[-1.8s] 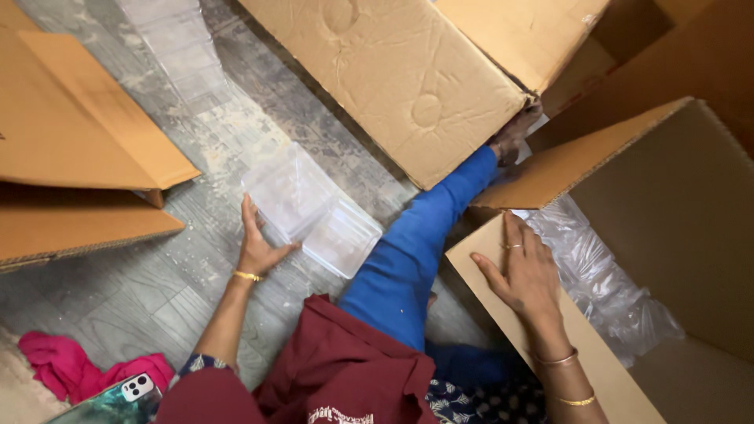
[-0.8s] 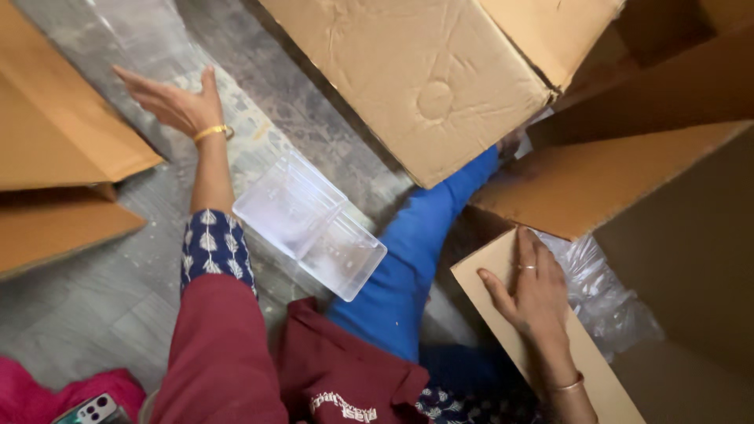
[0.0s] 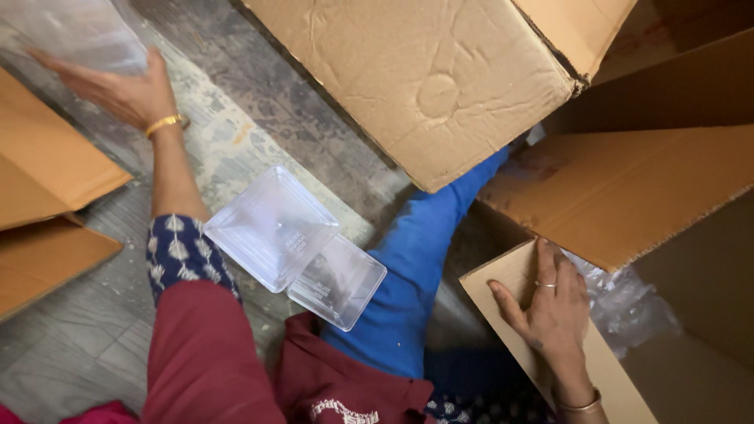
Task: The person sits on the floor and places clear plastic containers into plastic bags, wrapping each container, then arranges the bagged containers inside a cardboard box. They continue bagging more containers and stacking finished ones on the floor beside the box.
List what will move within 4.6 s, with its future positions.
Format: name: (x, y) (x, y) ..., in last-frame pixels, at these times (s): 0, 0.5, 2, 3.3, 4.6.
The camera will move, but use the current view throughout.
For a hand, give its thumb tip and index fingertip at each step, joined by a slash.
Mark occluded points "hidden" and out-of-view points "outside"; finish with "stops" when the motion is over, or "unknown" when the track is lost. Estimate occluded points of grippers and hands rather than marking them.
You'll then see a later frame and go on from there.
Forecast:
row of nested clear containers: (80, 33) (140, 75) (173, 102) stops
red-printed plastic packet: hidden hidden hidden outside (521, 422)
left hand: (147, 45)/(15, 40) (220, 165)/(124, 119) (264, 297)/(259, 277) (342, 288)/(347, 286) (337, 275)/(337, 270)
right hand: (493, 284)/(546, 238) (482, 265)/(531, 219) (463, 374)/(479, 322) outside outside

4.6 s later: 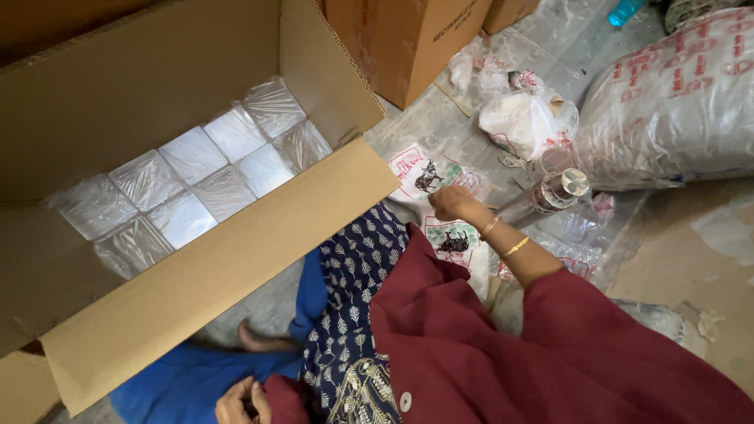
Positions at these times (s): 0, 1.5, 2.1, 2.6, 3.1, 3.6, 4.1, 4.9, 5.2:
red-printed plastic packet: (426, 177) (400, 212) (409, 217) (423, 211) (420, 220) (393, 242) (373, 239) (360, 226) (389, 212)
bundle of whitish plastic bags: hidden hidden hidden hidden hidden hidden hidden (356, 226) (333, 242)
left hand: (256, 382)/(250, 383) (379, 261)/(358, 231) (401, 270)/(384, 245) (411, 250)/(403, 214) (405, 250)/(410, 233) (399, 237)/(396, 236) (392, 224)/(384, 222) (333, 242)/(330, 232) (298, 257)/(297, 252)
right hand: (439, 207)/(439, 204) (422, 182)/(423, 177) (430, 185)/(430, 179) (446, 183)/(423, 176) (433, 192)/(426, 197) (391, 210)/(395, 213) (371, 224)/(371, 219) (398, 196)/(382, 189) (414, 185)/(406, 177)

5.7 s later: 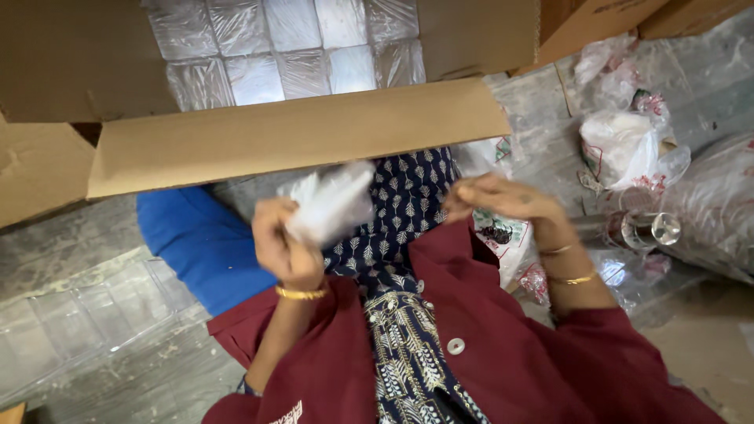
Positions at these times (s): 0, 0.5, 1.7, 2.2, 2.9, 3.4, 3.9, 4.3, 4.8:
clear square container: (137, 288) (137, 288) (137, 288) (137, 288) (137, 288) (137, 288) (137, 288) (137, 288) (149, 278)
bundle of whitish plastic bags: (328, 203) (354, 229) (263, 244) (251, 230) (240, 253) (226, 254) (213, 263) (281, 238) (182, 190)
clear plastic bag: hidden hidden hidden hidden hidden (232, 285) (222, 294) (224, 313) (115, 283)
left hand: (295, 222)/(296, 218) (333, 287)/(335, 274) (251, 244)/(248, 251) (197, 257)/(207, 259) (190, 267)/(164, 267) (186, 254)/(179, 261) (187, 299)/(191, 284) (160, 356)/(159, 344) (73, 333)/(70, 341)
right hand: (464, 188)/(451, 202) (364, 174)/(341, 176) (254, 225)/(266, 226) (247, 210)/(245, 205) (212, 212)/(214, 208) (198, 241)/(204, 223) (179, 236)/(206, 240) (236, 248)/(260, 226) (48, 239)/(55, 236)

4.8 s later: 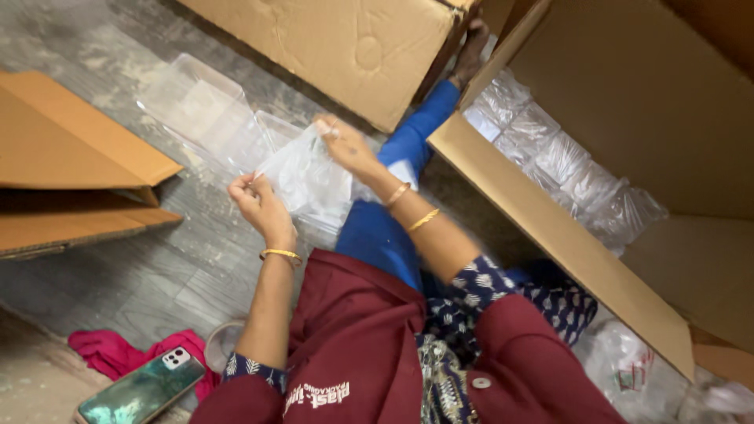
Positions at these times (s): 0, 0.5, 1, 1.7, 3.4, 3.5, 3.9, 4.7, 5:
clear square container: (320, 194) (382, 258) (378, 252) (378, 258) hidden hidden hidden hidden hidden
bundle of whitish plastic bags: (398, 174) (431, 269) (420, 280) (437, 255) (438, 272) (439, 268) (432, 258) (419, 252) (420, 252)
clear plastic bag: (306, 177) (381, 266) (382, 257) (377, 262) hidden hidden hidden hidden hidden
left hand: (259, 175)/(252, 177) (336, 239)/(340, 240) (341, 238)/(349, 235) (348, 238)/(354, 239) unknown
right hand: (319, 123)/(316, 122) (416, 219)/(412, 228) (414, 230)/(406, 234) (396, 237)/(395, 227) (447, 246)/(451, 249) (451, 247)/(462, 248) (426, 230)/(433, 232) (425, 222)/(426, 230) (432, 216)/(440, 216)

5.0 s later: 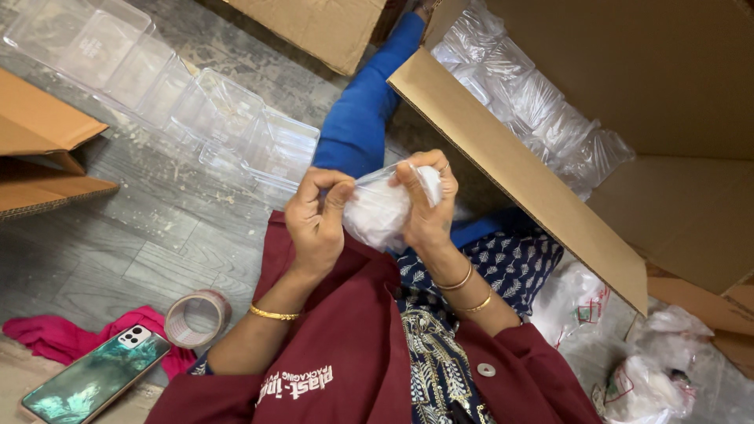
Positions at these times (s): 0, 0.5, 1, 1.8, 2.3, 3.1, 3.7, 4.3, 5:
clear square container: (284, 151) (284, 151) (284, 151) (284, 151) (284, 151) (348, 205) (346, 193) (470, 148) hidden
bundle of whitish plastic bags: (389, 207) (392, 205) (394, 203) (401, 223) (373, 199) (398, 226) (419, 207) (403, 218) (415, 208)
clear plastic bag: (375, 206) (377, 212) (374, 219) (375, 224) (334, 210) (355, 218) (350, 195) (482, 148) (499, 56)
left hand: (346, 184)/(345, 189) (372, 179)/(366, 187) (347, 178)/(347, 176) (354, 191)/(356, 196) (282, 201)/(267, 194) (306, 196)/(312, 197) (304, 175)/(308, 176) (390, 109)/(409, 110) (275, 166)/(272, 160)
right hand: (400, 168)/(408, 167) (404, 168)/(407, 165) (406, 168)/(414, 161) (409, 160)/(401, 175) (348, 155)/(365, 156) (381, 169)/(383, 179) (363, 188)/(371, 170) (397, 194)/(390, 176) (418, 177)/(419, 176)

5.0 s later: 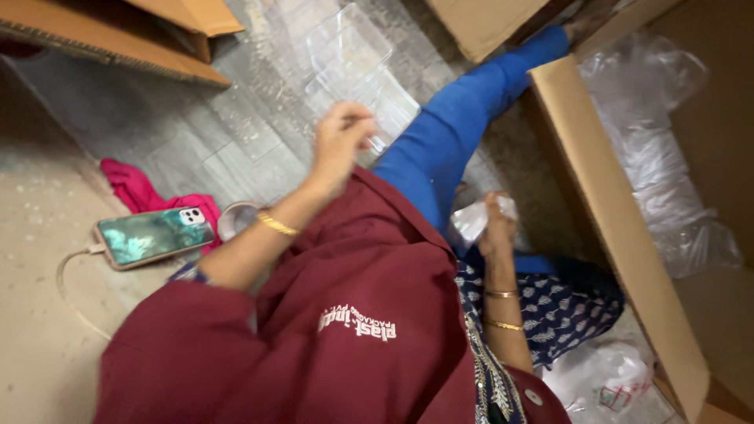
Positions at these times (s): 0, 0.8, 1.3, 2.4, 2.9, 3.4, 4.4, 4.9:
clear square container: (345, 49) (345, 49) (345, 49) (345, 49) (369, 105) (431, 157) (463, 244) (673, 114)
bundle of whitish plastic bags: (474, 221) (465, 195) (466, 177) (477, 143) (474, 157) (486, 213) (478, 174) (456, 191)
clear plastic bag: hidden hidden (447, 178) (375, 109) (379, 127) (430, 167) (444, 236) (650, 117)
left hand: (370, 124)/(369, 117) (340, 137)/(335, 130) (471, 186)/(460, 158) (336, 85)/(322, 76) (329, 100)/(333, 99) (392, 127)/(394, 136) (421, 173)/(428, 191) outside/(636, 7)
right hand: (490, 193)/(492, 192) (484, 176)/(492, 173) (477, 153)/(473, 156) (409, 62)/(419, 51) (413, 88)/(410, 101) (466, 136)/(459, 144) (463, 162)/(459, 165) (470, 181)/(468, 170)

